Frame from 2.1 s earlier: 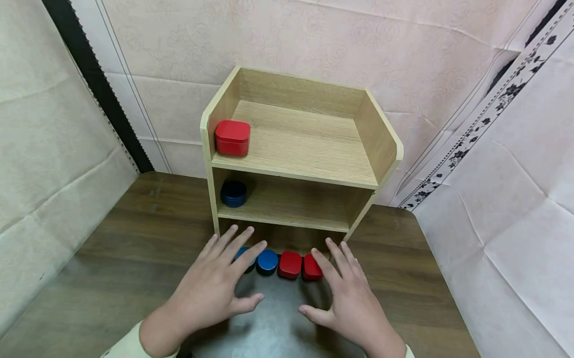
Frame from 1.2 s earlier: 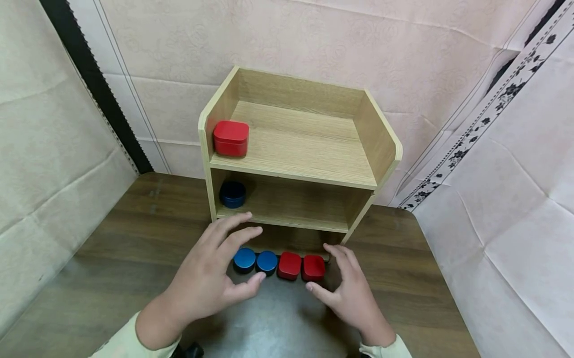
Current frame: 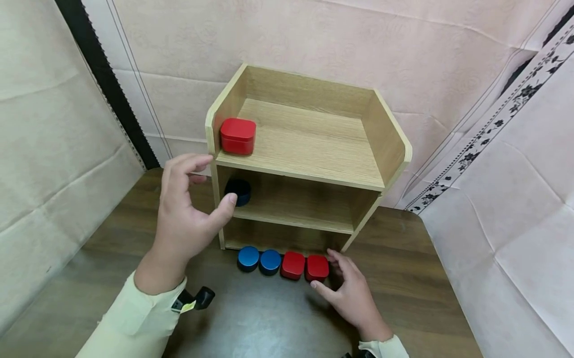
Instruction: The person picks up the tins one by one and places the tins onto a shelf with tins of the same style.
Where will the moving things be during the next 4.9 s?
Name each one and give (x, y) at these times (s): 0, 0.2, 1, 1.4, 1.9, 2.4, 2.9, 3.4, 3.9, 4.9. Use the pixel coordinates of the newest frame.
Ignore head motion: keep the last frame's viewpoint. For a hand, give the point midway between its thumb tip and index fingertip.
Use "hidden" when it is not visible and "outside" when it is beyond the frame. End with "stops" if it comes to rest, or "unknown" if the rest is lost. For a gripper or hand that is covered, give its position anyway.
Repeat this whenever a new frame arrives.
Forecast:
left hand: (220, 177) (216, 168) (208, 153) stops

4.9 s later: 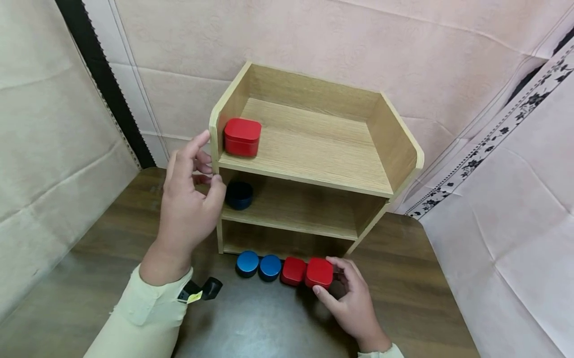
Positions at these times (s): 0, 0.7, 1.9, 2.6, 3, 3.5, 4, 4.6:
red square tin: (319, 273) (312, 276) (308, 267) (315, 250) (318, 233) (318, 213) (316, 186) (309, 157)
right hand: (318, 272) (311, 275) (308, 265) (315, 249) (319, 232) (320, 210) (318, 183) (311, 152)

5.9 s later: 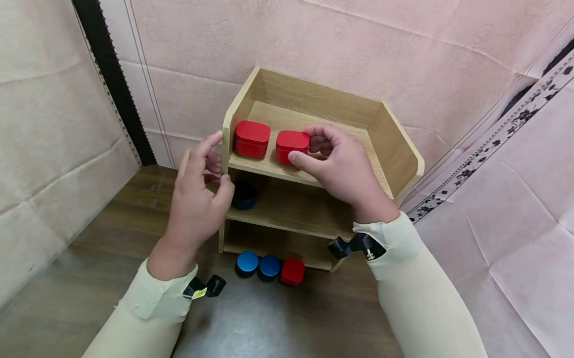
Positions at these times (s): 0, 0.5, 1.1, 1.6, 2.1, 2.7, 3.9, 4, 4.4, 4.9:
right hand: (295, 145) (294, 147) (293, 147) (295, 143) (298, 142) (313, 148) (320, 205) (320, 209) (319, 223) (312, 236)

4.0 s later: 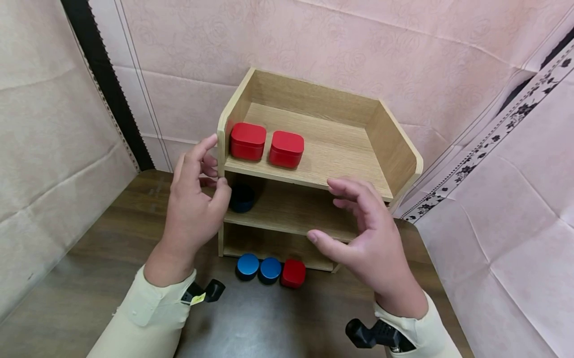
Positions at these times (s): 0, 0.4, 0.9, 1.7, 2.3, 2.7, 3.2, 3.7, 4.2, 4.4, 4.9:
right hand: (318, 210) (318, 224) (311, 238) (309, 246) (307, 249) (304, 254) (302, 258) (301, 257) (300, 261) (299, 264) (295, 268)

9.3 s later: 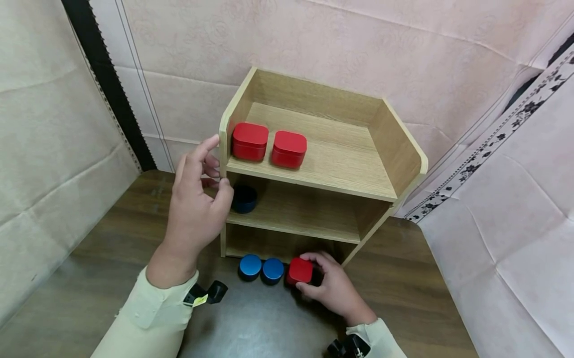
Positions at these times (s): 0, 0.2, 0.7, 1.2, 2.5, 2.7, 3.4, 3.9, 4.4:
red square tin: (300, 271) (301, 271) (300, 272) (302, 273) (303, 269) (304, 268) (310, 262) (318, 258) (325, 253)
right hand: (297, 272) (297, 271) (296, 271) (298, 273) (298, 270) (299, 269) (305, 264) (313, 260) (321, 255)

